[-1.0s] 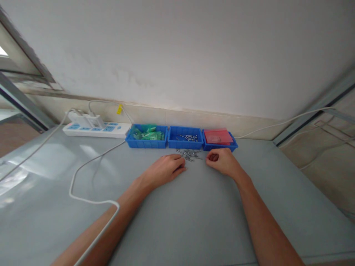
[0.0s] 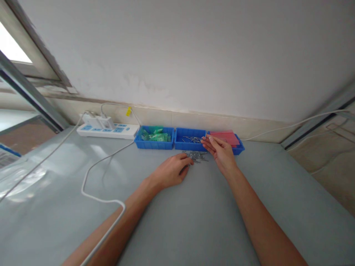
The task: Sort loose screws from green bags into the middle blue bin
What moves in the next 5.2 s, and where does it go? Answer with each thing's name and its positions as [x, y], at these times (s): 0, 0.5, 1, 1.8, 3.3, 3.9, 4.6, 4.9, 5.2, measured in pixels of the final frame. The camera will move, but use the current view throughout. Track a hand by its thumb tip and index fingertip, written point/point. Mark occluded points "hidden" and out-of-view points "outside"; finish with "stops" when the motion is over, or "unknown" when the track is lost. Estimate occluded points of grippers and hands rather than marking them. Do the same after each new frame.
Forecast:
small silver screw: hidden hidden [193, 160] [200, 150] hidden hidden hidden hidden hidden
left hand: [187, 167]/[193, 167] [189, 161]/[195, 156] [191, 160]/[191, 149] [189, 159]/[187, 157] [185, 157]/[185, 157] [184, 158]/[185, 160] [187, 162]/[184, 161] [185, 165]/[181, 164] [183, 153]/[180, 158]
right hand: [208, 138]/[207, 137] [198, 154]/[195, 149] [194, 161]/[193, 159] [200, 145]/[203, 145] [204, 139]/[205, 140] [205, 141]/[204, 139] [199, 153]/[195, 151] [198, 155]/[194, 152] [196, 156]/[191, 154]

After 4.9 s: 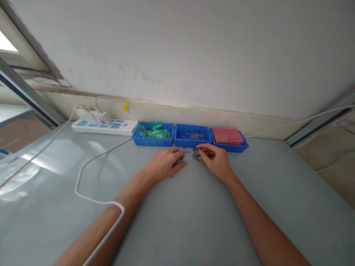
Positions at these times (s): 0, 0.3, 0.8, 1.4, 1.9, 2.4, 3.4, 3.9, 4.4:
small silver screw: [173, 176] [173, 176] [185, 163] [192, 154] [192, 150] hidden hidden hidden hidden
left hand: [185, 163]/[182, 162] [184, 150]/[180, 155] [182, 163]/[187, 165] [192, 155]/[185, 147] [191, 149]/[184, 144] [182, 154]/[183, 154] [188, 153]/[189, 154] [183, 154]/[186, 152] [184, 153]/[185, 155]
right hand: [199, 152]/[195, 149] [197, 154]/[192, 151] [198, 154]/[194, 150] [197, 158]/[193, 154] [198, 154]/[195, 149] [199, 152]/[199, 136] [195, 153]/[195, 151] [204, 145]/[202, 137] [202, 148]/[199, 142]

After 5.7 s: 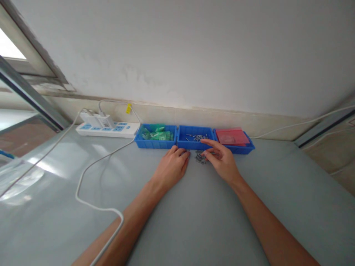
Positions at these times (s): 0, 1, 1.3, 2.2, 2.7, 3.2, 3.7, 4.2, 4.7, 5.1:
left hand: [188, 159]/[190, 157] [185, 160]/[186, 157] [192, 162]/[188, 155] [195, 160]/[194, 158] [194, 159]/[196, 150] [199, 166]/[204, 163] [195, 162]/[197, 164] [197, 156]/[200, 156] [197, 160]/[198, 154] [196, 164]/[197, 164]
right hand: [204, 153]/[201, 141] [205, 153]/[203, 143] [204, 153]/[202, 144] [199, 161]/[195, 156] [201, 152]/[201, 153] [204, 149]/[202, 137] [209, 151]/[201, 144] [204, 156]/[201, 153] [206, 154]/[201, 144] [204, 156]/[199, 137]

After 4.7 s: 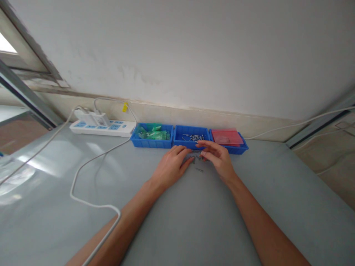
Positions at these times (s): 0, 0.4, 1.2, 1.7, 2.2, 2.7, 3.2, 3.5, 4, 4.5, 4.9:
left hand: [192, 159]/[193, 153] [191, 163]/[193, 163] [188, 155]/[192, 151] [191, 152]/[190, 151] [191, 153]/[189, 147] [188, 148]/[184, 144] [192, 153]/[189, 147] [191, 152]/[189, 148] [185, 162]/[184, 162] [184, 160]/[183, 162] [188, 158]/[189, 159]
right hand: [201, 154]/[197, 143] [199, 155]/[195, 137] [199, 156]/[193, 151] [195, 153]/[195, 152] [197, 146]/[198, 145] [201, 137]/[199, 136] [200, 147]/[195, 152] [200, 147]/[195, 153] [201, 150]/[198, 136] [203, 152]/[194, 145] [197, 157]/[191, 153]

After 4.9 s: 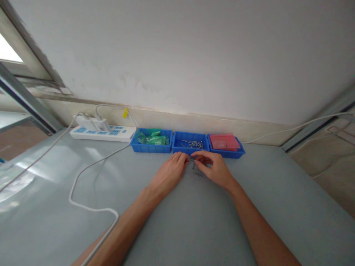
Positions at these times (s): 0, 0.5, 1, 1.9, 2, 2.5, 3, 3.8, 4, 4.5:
left hand: [186, 163]/[188, 164] [188, 164]/[189, 162] [185, 166]/[183, 168] [189, 165]/[188, 167] [189, 165]/[189, 166] [198, 178]/[201, 174] [185, 167]/[194, 164] [188, 169]/[192, 168] [188, 169]/[192, 168] [188, 166]/[188, 168]
right hand: [196, 161]/[190, 157] [194, 162]/[193, 161] [201, 155]/[198, 143] [192, 165]/[191, 164] [192, 164]/[191, 164] [202, 153]/[200, 141] [201, 155]/[199, 145] [195, 163]/[190, 161] [198, 160]/[194, 158] [198, 160]/[194, 157]

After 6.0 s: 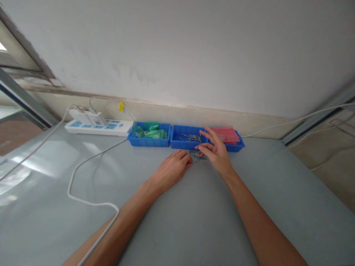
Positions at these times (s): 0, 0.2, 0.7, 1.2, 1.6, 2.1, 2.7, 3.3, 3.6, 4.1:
small silver screw: hidden hidden hidden hidden hidden [191, 154] [196, 148] hidden hidden hidden
left hand: [191, 164]/[190, 166] [188, 159]/[188, 161] [188, 158]/[189, 159] [189, 162]/[191, 160] [187, 160]/[187, 162] [188, 155]/[188, 156] [193, 164]/[195, 159] [188, 161]/[194, 159] [185, 159]/[193, 156] [187, 153]/[190, 149]
right hand: [199, 147]/[203, 128] [197, 152]/[193, 146] [194, 158]/[191, 156] [201, 149]/[198, 135] [198, 153]/[194, 136] [195, 156]/[190, 151] [199, 152]/[195, 146] [201, 150]/[198, 131] [199, 151]/[196, 134] [198, 154]/[192, 146]

